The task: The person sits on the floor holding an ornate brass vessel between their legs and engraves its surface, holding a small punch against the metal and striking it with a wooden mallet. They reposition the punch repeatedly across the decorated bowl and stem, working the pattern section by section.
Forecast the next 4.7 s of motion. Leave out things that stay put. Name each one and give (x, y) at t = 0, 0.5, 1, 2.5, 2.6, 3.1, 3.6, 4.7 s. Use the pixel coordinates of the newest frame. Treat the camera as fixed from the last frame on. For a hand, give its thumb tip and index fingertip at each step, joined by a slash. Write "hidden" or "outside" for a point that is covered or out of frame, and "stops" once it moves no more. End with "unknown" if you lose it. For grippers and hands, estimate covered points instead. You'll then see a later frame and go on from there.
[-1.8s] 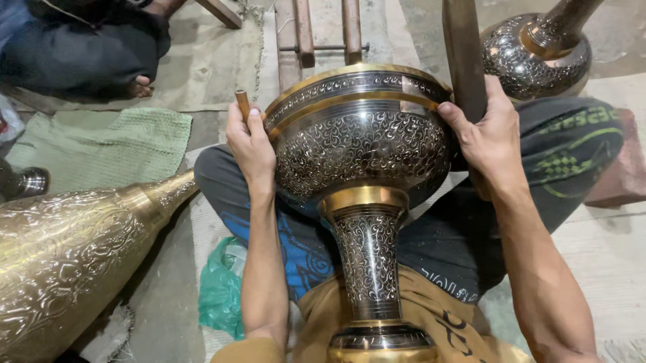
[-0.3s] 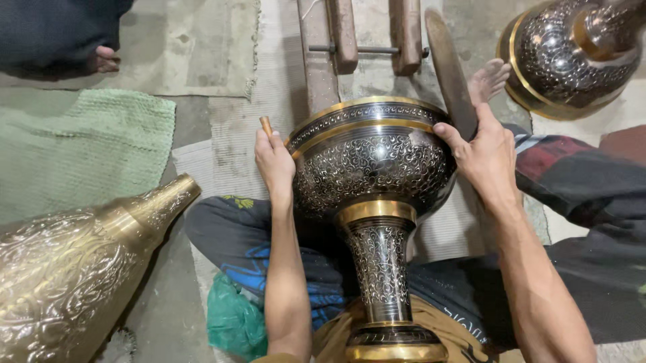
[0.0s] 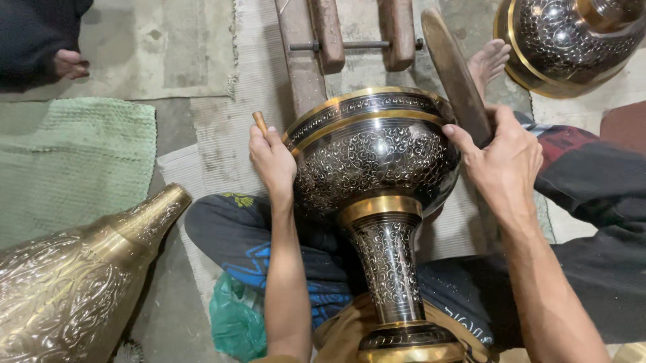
black engraved brass vessel: (378, 192) (377, 193) (380, 195) (380, 202) (376, 199) (371, 196) (368, 197) (391, 214)
small orange engraving punch: (260, 123) (220, 226) hidden (217, 248) (215, 245) (212, 234) (337, 260) (398, 179)
flat wooden mallet stick: (460, 86) (434, 75) (408, 78) (403, 110) (395, 105) (407, 82) (421, 83) (481, 170)
left hand: (268, 114)/(264, 114) (225, 215)/(227, 216) (247, 247)/(223, 233) (227, 229)/(204, 226) (225, 230)/(206, 229) (225, 238)/(238, 239) (344, 275)/(353, 280) (401, 202)/(396, 184)
right hand: (446, 125)/(483, 109) (417, 127)/(463, 96) (408, 129)/(440, 64) (426, 151)/(445, 99) (416, 148)/(435, 92) (405, 123)/(436, 81) (412, 119)/(432, 89) (474, 206)/(487, 188)

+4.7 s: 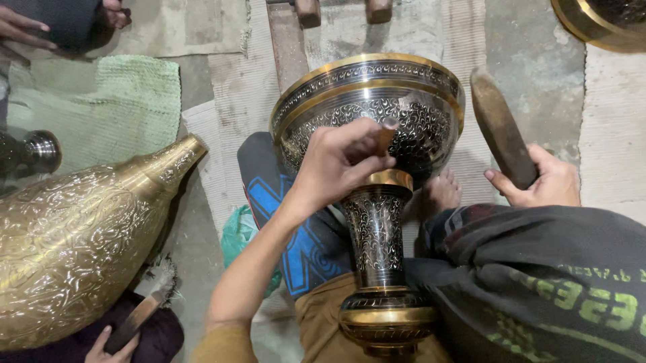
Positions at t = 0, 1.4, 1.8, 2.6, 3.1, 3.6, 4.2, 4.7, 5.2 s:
black engraved brass vessel: (376, 171) (376, 179) (378, 179) (377, 180) (376, 178) (376, 178) (378, 186) (384, 194) (381, 188)
small orange engraving punch: (386, 135) (431, 156) (435, 157) (440, 159) (438, 152) (431, 156) (353, 108) (369, 94) (365, 90)
flat wooden mallet stick: (503, 133) (537, 150) (548, 152) (552, 155) (512, 158) (501, 160) (451, 84) (464, 82) (403, 85)
left hand: (388, 160)/(382, 140) (420, 171)/(439, 157) (430, 172)/(454, 158) (434, 175)/(463, 157) (427, 167)/(450, 145) (424, 169)/(448, 150) (382, 115)/(366, 93) (396, 113)/(383, 90) (390, 110)/(383, 83)
right hand: (487, 172)/(507, 154) (525, 159)/(542, 143) (518, 144)/(544, 125) (520, 164)/(546, 147) (525, 177)/(534, 155) (527, 174)/(527, 155) (447, 141)/(461, 103) (439, 142)/(450, 103) (405, 143)/(403, 80)

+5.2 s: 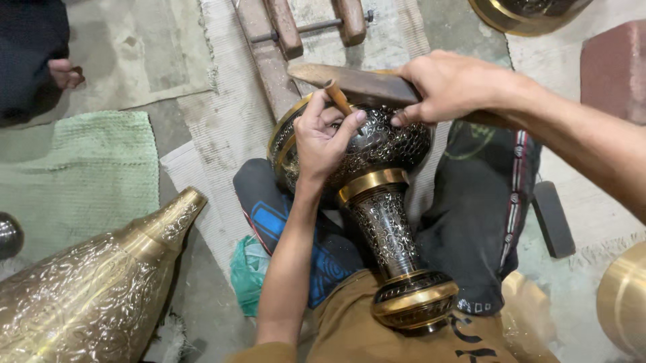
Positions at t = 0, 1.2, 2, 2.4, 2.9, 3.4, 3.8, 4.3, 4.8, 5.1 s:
small orange engraving punch: (338, 98) (351, 152) (350, 171) (352, 158) (348, 170) (349, 170) (349, 161) (349, 150) (349, 137) (358, 140)
flat wooden mallet stick: (368, 87) (529, 137) (438, 140) (438, 134) (433, 139) (438, 138) (442, 131) (439, 132) (449, 117) (449, 106)
left hand: (362, 109)/(350, 89) (373, 149)/(362, 138) (366, 155)/(363, 149) (367, 152)/(361, 147) (364, 154)/(357, 148) (365, 152)/(358, 144) (364, 150)/(360, 147) (363, 149)/(359, 146) (365, 139)/(357, 125) (367, 143)/(360, 131)
right hand: (382, 129)/(367, 84) (465, 188)/(474, 175) (516, 137)/(489, 113) (525, 139)/(496, 111) (515, 134)/(490, 109) (519, 128)/(492, 104) (515, 125)/(492, 103) (515, 128)/(492, 104) (507, 128)/(485, 101) (504, 131)/(490, 98)

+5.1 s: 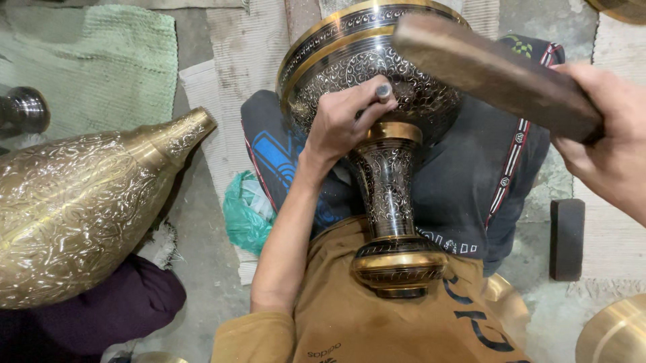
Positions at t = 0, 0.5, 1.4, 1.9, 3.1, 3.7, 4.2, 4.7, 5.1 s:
small orange engraving punch: (381, 96) (375, 95) hidden hidden (400, 77) (395, 71) (395, 68) (390, 74) (398, 63)
flat wooden mallet stick: (500, 79) (493, 93) (485, 92) (480, 97) (510, 78) (515, 63) (514, 65) (499, 78) (513, 66)
left hand: (391, 103)/(386, 86) (392, 101)/(384, 88) (389, 99)/(385, 93) (390, 99)/(387, 82) (397, 95)/(402, 63) (396, 90)/(398, 63) (397, 88)/(396, 66) (395, 84)/(399, 59) (396, 85)/(402, 54)
right hand: (555, 126)/(554, 79) (566, 125)/(551, 83) (571, 126)/(548, 72) (584, 120)/(557, 69) (574, 126)/(558, 89) (564, 117)/(557, 69) (571, 115)/(562, 58) (567, 114)/(556, 60) (565, 110)/(559, 63)

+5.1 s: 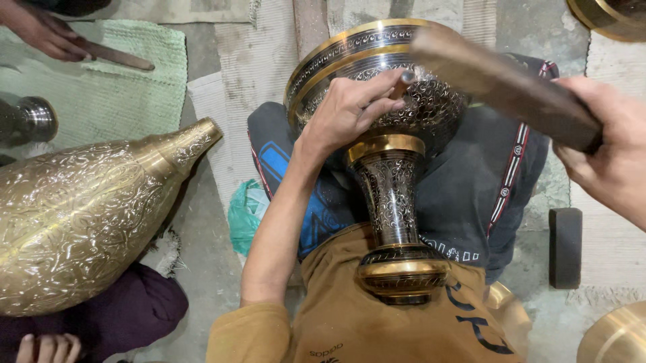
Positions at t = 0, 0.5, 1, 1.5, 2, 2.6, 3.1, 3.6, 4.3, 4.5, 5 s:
small orange engraving punch: (402, 84) (373, 60) (422, 81) (424, 87) (425, 82) (425, 80) (420, 81) (427, 78) (436, 70) (436, 71) (422, 62)
flat wooden mallet stick: (510, 89) (521, 91) (486, 127) (501, 125) (533, 103) (524, 103) (507, 108) (532, 101) (483, 136) (572, 111) (503, 122)
left hand: (399, 103)/(405, 75) (389, 80)/(392, 50) (409, 103)/(429, 63) (413, 110)/(432, 70) (412, 104)/(429, 66) (415, 101)/(429, 67) (412, 101)/(420, 73) (415, 100)/(437, 66) (422, 94)/(451, 58) (419, 95)/(448, 59) (413, 89)/(430, 43)
right hand: (559, 131)/(552, 89) (549, 157)/(561, 111) (517, 182)/(523, 138) (530, 191)/(542, 151) (525, 156)/(554, 119) (538, 157)/(558, 114) (541, 156)/(544, 113) (531, 156)/(552, 112) (505, 194)/(518, 152) (519, 169)/(542, 148) (517, 178)/(531, 141)

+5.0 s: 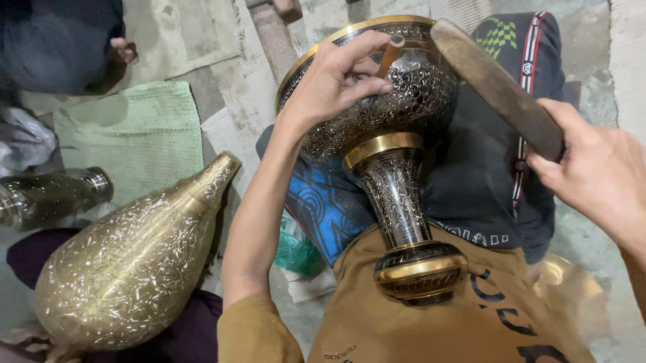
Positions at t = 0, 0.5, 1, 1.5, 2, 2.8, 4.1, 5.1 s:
small orange engraving punch: (390, 56) (381, 67) (380, 62) (380, 60) (380, 67) (355, 61) (357, 60) (359, 55)
flat wooden mallet stick: (501, 91) (481, 80) (507, 53) (492, 71) (483, 80) (483, 81) (469, 26) (473, 8)
left hand: (388, 85)/(392, 36) (383, 89)/(391, 48) (380, 87)/(384, 50) (382, 84)/(381, 52) (382, 85)/(387, 44) (374, 75)/(356, 47) (378, 69)/(362, 42) (379, 71)/(364, 42)
right hand: (531, 147)/(537, 104) (539, 142)/(525, 75) (539, 114)/(545, 48) (543, 127)/(536, 56) (551, 131)/(524, 69) (555, 121)/(528, 67) (565, 36)/outside (573, 26)/outside

